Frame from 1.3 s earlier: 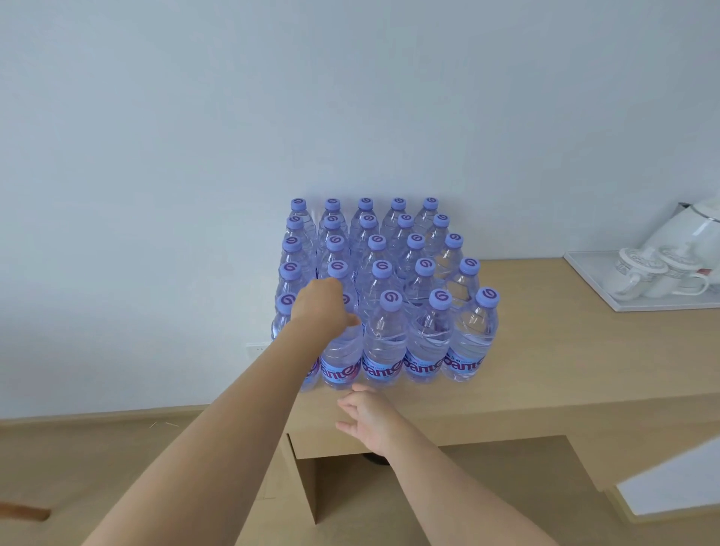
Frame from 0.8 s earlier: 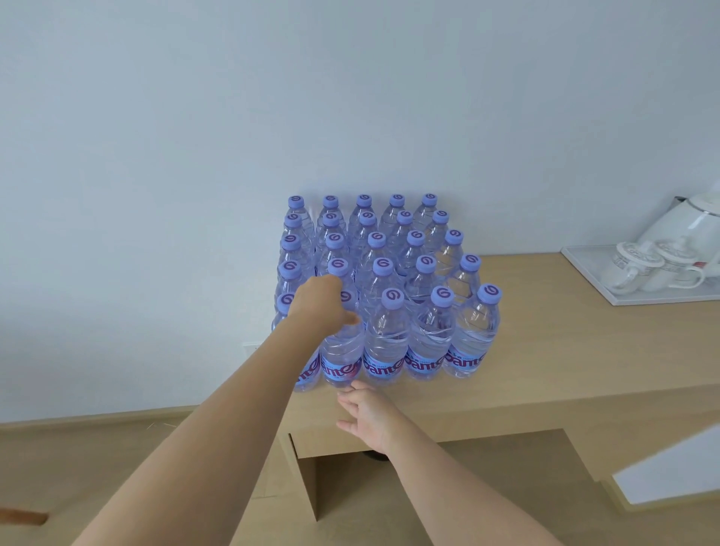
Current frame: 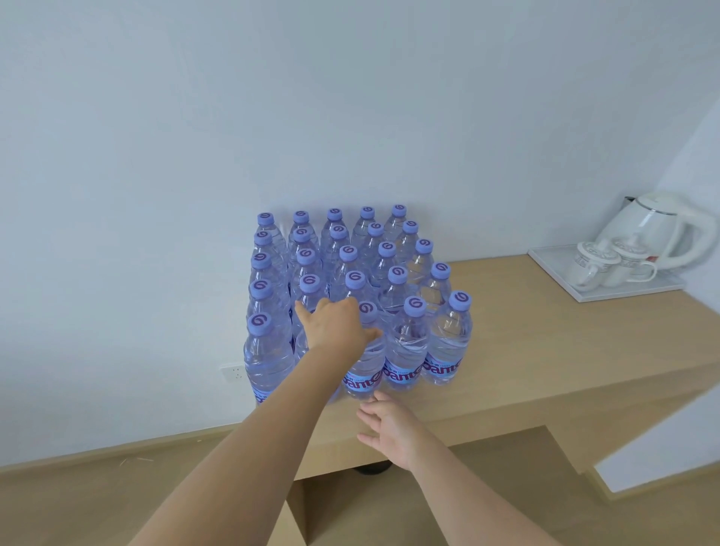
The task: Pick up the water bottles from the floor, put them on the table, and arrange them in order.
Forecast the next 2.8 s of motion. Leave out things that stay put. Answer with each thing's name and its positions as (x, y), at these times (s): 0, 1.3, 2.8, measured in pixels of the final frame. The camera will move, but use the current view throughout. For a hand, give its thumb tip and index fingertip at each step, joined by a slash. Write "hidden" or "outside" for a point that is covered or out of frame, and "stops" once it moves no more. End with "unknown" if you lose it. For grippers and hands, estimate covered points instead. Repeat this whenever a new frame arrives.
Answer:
clear water bottle with blue cap: (364, 355) (371, 337) (371, 337)
left hand: (379, 323)/(351, 317) (470, 310)/(450, 296) (396, 254)/(379, 233)
right hand: (358, 409)/(367, 386) (435, 360)/(446, 336) (421, 239)/(413, 245)

